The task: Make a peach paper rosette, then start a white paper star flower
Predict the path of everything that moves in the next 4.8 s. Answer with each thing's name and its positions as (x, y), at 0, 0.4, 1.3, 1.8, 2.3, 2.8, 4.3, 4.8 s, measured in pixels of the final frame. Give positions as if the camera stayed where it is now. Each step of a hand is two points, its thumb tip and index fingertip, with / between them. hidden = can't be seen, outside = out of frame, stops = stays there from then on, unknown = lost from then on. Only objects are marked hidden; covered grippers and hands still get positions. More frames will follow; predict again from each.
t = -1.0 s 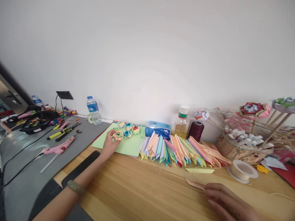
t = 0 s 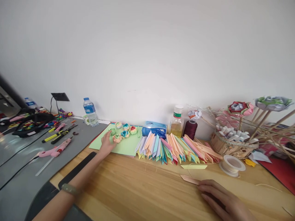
left hand: (117, 142)/(113, 131) (136, 142)/(138, 136) (142, 141)/(142, 140) (146, 144)/(148, 140) (147, 140)/(151, 139) (153, 148)/(159, 148) (180, 171)/(184, 159) (155, 146)/(156, 139)
right hand: (203, 196)/(197, 192) (207, 183)/(202, 180) (156, 159)/(148, 149) (167, 155)/(162, 148) (169, 155)/(166, 151) (179, 149)/(177, 148) (196, 144)/(196, 139) unknown

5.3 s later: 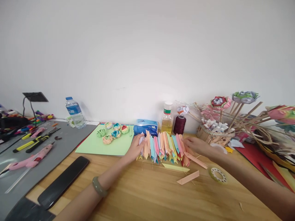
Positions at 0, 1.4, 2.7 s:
peach folded paper strip: (189, 178) (201, 183) (200, 195)
clear tape roll with white core: (218, 175) (257, 220) (237, 194)
left hand: (145, 140)/(145, 135) (184, 186)/(188, 180) (190, 191)/(190, 188)

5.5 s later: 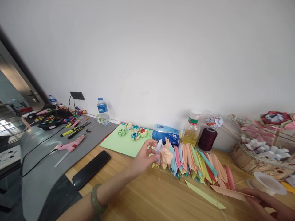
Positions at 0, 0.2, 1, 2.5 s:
peach paper rosette with green center: (165, 155) (165, 159) (189, 178) (135, 143)
left hand: (160, 155)/(156, 143) (164, 159)/(162, 149) (195, 196)/(189, 165) (134, 141)/(133, 133)

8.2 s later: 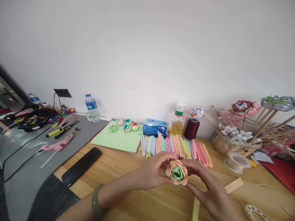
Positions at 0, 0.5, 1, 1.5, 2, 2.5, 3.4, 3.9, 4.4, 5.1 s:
peach paper rosette with green center: (177, 173) (175, 172) (128, 136) (125, 137) (122, 136) (118, 131) stops
bunch of colorful folded paper strips: (176, 149) (176, 149) (176, 149) (176, 149) (176, 149) (176, 149) (176, 150) (177, 153) stops
left hand: (177, 186)/(178, 159) (177, 182)/(176, 160) (129, 142)/(128, 132) (122, 144)/(124, 136) (125, 136)/(121, 130) (119, 135)/(115, 127) (151, 141)/(151, 143) unknown
right hand: (184, 178)/(181, 162) (181, 177)/(176, 164) (192, 166)/(188, 155) (208, 167)/(204, 159) (208, 168)/(205, 161) (209, 168)/(206, 161) (205, 145)/(198, 147) (194, 140)/(192, 149) (180, 141)/(178, 149) (181, 145)/(175, 147)

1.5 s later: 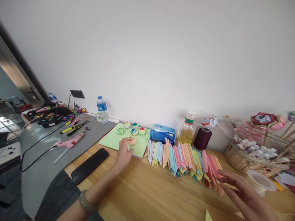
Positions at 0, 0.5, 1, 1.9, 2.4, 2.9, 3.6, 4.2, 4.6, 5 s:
peach paper rosette with green center: (132, 141) (129, 139) (126, 134) stops
bunch of colorful folded paper strips: (183, 160) (183, 160) (183, 160) (186, 161) (187, 164) (189, 165) (189, 166) (194, 142) (189, 158) (186, 155)
left hand: (129, 148)/(131, 140) (132, 140)/(128, 133) (126, 138)/(123, 130) (159, 148)/(158, 150) unknown
right hand: (222, 184)/(217, 175) (223, 186)/(219, 177) (224, 185)/(219, 177) (219, 159)/(210, 160) (206, 152)/(203, 161) (190, 151)/(188, 160) (191, 156)/(184, 157) (196, 141)/(193, 128) (187, 174)/(199, 142) (188, 172)/(202, 143)

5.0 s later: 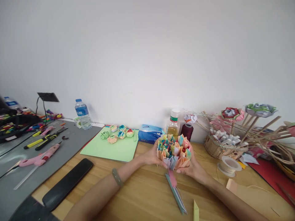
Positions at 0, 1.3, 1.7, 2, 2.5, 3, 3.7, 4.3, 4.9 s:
bunch of colorful folded paper strips: (173, 152) hidden (176, 153) (190, 146) (156, 150) (154, 157) (155, 159) (164, 161) (158, 159)

